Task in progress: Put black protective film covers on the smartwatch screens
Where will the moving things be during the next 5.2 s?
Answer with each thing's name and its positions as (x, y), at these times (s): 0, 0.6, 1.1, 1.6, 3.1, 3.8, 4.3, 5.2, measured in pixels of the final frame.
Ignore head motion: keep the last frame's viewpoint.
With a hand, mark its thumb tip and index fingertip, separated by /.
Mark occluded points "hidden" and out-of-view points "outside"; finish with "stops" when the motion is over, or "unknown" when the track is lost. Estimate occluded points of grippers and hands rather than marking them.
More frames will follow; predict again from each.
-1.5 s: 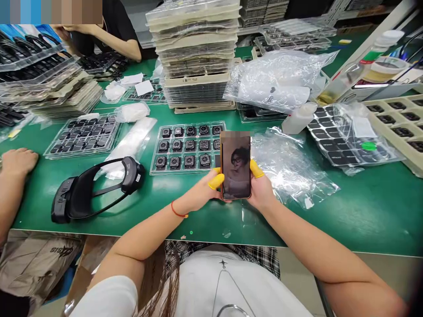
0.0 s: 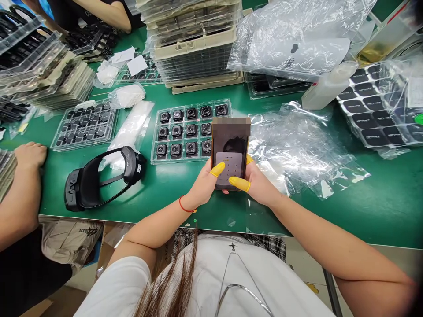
left hand: (227, 162)/(227, 156) (230, 176)/(228, 158) (231, 175)/(229, 156) (222, 162)/(228, 151) (227, 175)/(228, 152) (228, 177)/(229, 153) (226, 177)/(230, 156) (229, 173)/(230, 156)
right hand: (227, 178)/(228, 155) (228, 177)/(229, 156) (228, 176)/(227, 155) (232, 175)/(226, 154) (242, 165)/(227, 148) stops

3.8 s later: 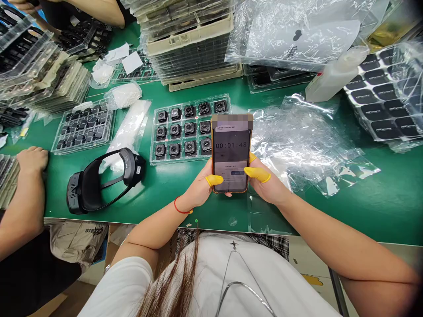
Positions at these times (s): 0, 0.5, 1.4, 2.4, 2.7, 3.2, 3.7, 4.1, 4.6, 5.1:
left hand: (227, 178)/(229, 152) (226, 178)/(229, 155) (229, 174)/(230, 155) (223, 167)/(226, 148) (223, 166)/(225, 148) (223, 166)/(227, 150) (225, 168)/(226, 148) (225, 171)/(227, 149) (228, 177)/(230, 154) (229, 176)/(229, 154)

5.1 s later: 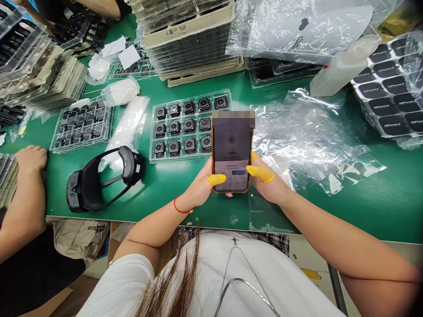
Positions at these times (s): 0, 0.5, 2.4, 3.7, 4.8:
left hand: (230, 175)/(230, 152) (228, 177)/(230, 154) (218, 157)/(234, 159) (231, 173)/(231, 151) (227, 167)/(232, 152)
right hand: (244, 164)/(228, 147) (244, 164)/(228, 147) (237, 168)/(225, 150) (232, 174)/(230, 150) (234, 179)/(228, 151)

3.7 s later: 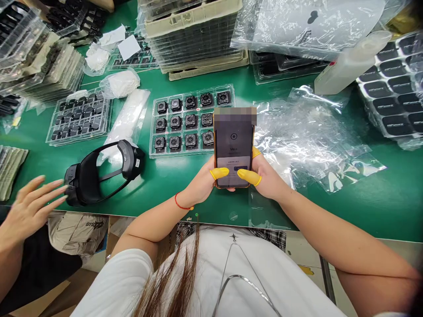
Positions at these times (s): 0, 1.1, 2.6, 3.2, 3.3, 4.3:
smartphone in orange case: (234, 150) (233, 150) (241, 157) (243, 158) (243, 159) (238, 155)
left hand: (233, 169)/(233, 147) (229, 162)/(234, 148) (227, 162)/(237, 153) (232, 163)/(243, 154) (232, 163)/(242, 155) (227, 160)/(239, 155)
right hand: (235, 170)/(232, 146) (237, 175)/(231, 147) (266, 169)/(296, 152) (270, 164)/(306, 143) (273, 163)/(310, 143) (267, 149)/(291, 115)

